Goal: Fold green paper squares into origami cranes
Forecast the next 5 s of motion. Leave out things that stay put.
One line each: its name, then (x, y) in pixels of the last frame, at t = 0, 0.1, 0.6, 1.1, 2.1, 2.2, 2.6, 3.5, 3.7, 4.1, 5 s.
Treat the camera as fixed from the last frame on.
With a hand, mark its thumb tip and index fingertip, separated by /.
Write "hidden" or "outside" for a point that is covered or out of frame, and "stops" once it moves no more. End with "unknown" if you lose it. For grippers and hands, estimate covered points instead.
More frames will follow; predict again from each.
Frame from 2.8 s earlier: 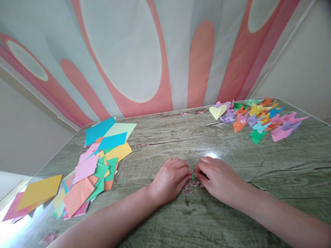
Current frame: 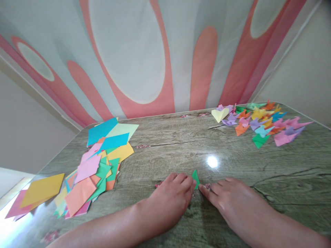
small green folded origami paper: (196, 179) (197, 179) (195, 179) (195, 179) (192, 174) (193, 175) (194, 180) (201, 175) (200, 152) (201, 155) (204, 160)
left hand: (188, 198)/(197, 187) (189, 198)/(197, 189) (187, 199)/(193, 189) (187, 200)/(193, 189) (191, 198)/(195, 190) (189, 191)/(196, 188) (189, 180)/(193, 173) (201, 177)/(201, 173) (203, 157)/(199, 160) (203, 161)/(197, 161) (207, 166)/(202, 171)
right hand: (215, 195)/(202, 191) (214, 194)/(203, 192) (205, 184)/(198, 184) (203, 183)/(196, 181) (204, 183)/(194, 182) (202, 185)/(194, 185) (201, 178)/(194, 178) (205, 165)/(199, 165) (212, 158)/(208, 157) (211, 159)/(207, 153) (206, 167)/(207, 169)

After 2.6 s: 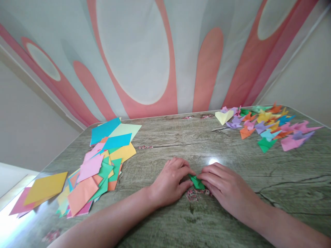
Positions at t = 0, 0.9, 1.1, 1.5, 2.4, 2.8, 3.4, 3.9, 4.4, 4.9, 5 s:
small green folded origami paper: (197, 183) (205, 178) (205, 155) (205, 158) (208, 163) (209, 162) (210, 160) stops
left hand: (192, 183)/(196, 176) (205, 180)/(205, 176) (207, 160)/(203, 162) (208, 164)/(201, 163) (212, 169)/(206, 174) (213, 168)/(207, 174) (215, 171)/(206, 173) (212, 171)/(208, 174) stops
right hand: (204, 181)/(197, 181) (210, 168)/(204, 168) (217, 161)/(213, 159) (216, 162)/(211, 156) (211, 170)/(211, 172) (211, 169)/(211, 172) (212, 166)/(212, 171) (212, 165)/(211, 169) stops

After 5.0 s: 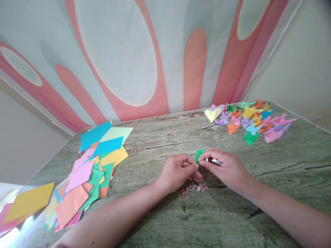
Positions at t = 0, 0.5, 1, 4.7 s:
left hand: (200, 166)/(196, 171) (201, 168)/(197, 170) (201, 165)/(198, 170) (188, 163)/(199, 153)

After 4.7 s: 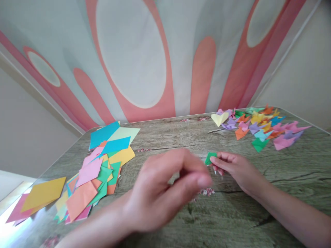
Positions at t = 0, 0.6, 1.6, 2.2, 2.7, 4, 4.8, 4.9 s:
small green folded origami paper: (210, 159) (202, 160) (205, 159) (205, 159) (207, 162) (203, 170) (208, 164) (208, 164)
left hand: (200, 164)/(210, 154) (200, 163)/(200, 161) (207, 164)/(203, 162) (207, 166)/(201, 165) (202, 168)/(203, 164) (205, 164)/(203, 163) (208, 167)/(199, 165) (207, 167)/(199, 162)
right hand: (211, 159)/(213, 167) (206, 167)/(203, 165) (207, 165)/(208, 153) (209, 163)/(209, 153) (207, 164)/(207, 163) (204, 168)/(208, 173) (212, 159)/(212, 167) (212, 160)/(212, 169)

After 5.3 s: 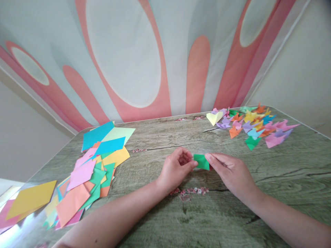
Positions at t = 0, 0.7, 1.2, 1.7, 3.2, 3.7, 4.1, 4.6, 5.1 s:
left hand: (198, 164)/(192, 160) (197, 161)/(192, 160) (199, 163)/(201, 167) (199, 165)/(197, 170) (203, 171)/(200, 178) (199, 164)/(194, 166) (199, 164)/(195, 160) (194, 158)/(191, 158) (197, 160)/(193, 160)
right hand: (208, 158)/(207, 168) (203, 164)/(198, 160) (201, 165)/(203, 168) (200, 167)/(204, 170) (203, 160)/(202, 163) (202, 163)/(207, 171) (201, 163)/(205, 169) (203, 162)/(199, 159) (202, 163)/(199, 161)

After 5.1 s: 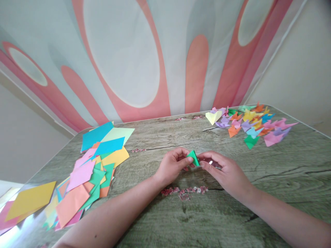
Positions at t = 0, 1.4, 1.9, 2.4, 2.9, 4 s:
small green folded origami paper: (194, 159) (197, 157) (198, 163) (196, 167) stops
left hand: (196, 159)/(192, 159) (193, 158)/(190, 150) (194, 163)/(190, 161) (193, 164)/(190, 159) (191, 166)/(193, 162) (196, 169)/(196, 162)
right hand: (201, 163)/(198, 160) (204, 160)/(203, 148) (203, 165)/(198, 157) (201, 168)/(197, 163) stops

